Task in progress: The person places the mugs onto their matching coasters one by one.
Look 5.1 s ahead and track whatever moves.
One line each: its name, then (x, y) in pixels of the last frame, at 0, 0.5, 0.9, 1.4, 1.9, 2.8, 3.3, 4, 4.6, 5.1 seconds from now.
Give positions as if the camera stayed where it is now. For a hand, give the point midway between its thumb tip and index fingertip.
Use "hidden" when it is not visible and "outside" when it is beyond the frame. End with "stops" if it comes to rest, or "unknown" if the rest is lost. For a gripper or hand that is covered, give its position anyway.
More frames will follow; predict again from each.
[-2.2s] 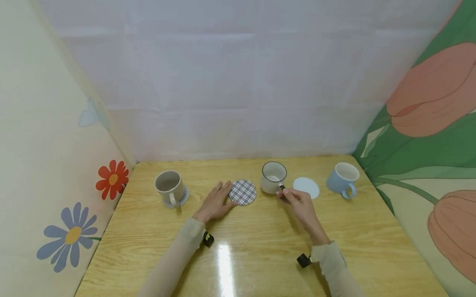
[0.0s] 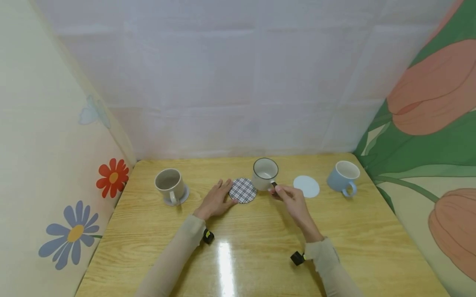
white mug with black rim: (265, 174) (262, 175) (260, 175) (257, 175) (253, 176) (249, 177) (248, 178) (246, 179) stops
right hand: (278, 190) (275, 190) (273, 190) (270, 190) (268, 190) (264, 191) (262, 192) (261, 192) stops

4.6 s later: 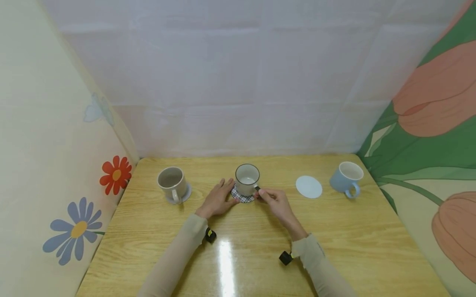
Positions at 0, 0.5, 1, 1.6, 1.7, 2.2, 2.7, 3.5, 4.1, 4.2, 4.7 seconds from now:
left hand: (241, 191) (241, 191) (241, 191) (241, 191) (241, 191) (241, 191) (240, 191) (241, 191) (238, 185) (238, 184) (242, 178)

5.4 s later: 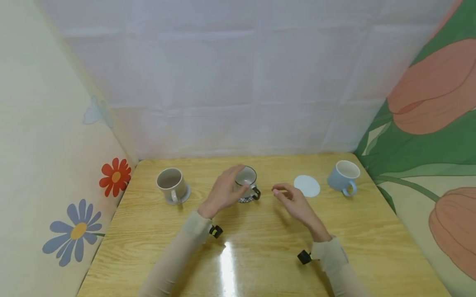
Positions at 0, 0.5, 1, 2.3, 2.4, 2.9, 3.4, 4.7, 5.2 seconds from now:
left hand: (251, 176) (258, 176) (265, 175) (282, 175) (284, 176) (292, 178) (299, 179) (307, 176) (306, 181)
right hand: (278, 190) (289, 188) (298, 186) (324, 184) (325, 183) (333, 183) (343, 181) (364, 180) (365, 184)

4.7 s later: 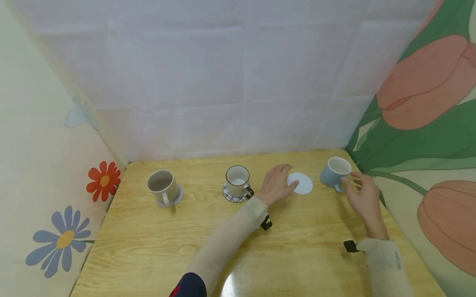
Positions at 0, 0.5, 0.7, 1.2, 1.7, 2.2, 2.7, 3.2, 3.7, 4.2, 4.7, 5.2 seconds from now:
right hand: (355, 176) (356, 180) (356, 181) (354, 182) (352, 184) (352, 182) (349, 183) stops

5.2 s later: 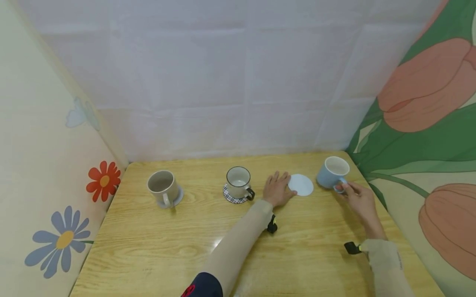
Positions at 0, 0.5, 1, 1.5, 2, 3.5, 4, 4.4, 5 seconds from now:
light blue mug: (332, 172) (330, 172) (325, 172) (320, 172) (317, 173) (308, 175) stops
right hand: (349, 185) (344, 185) (341, 185) (338, 184) (334, 184) (324, 185) (322, 186) stops

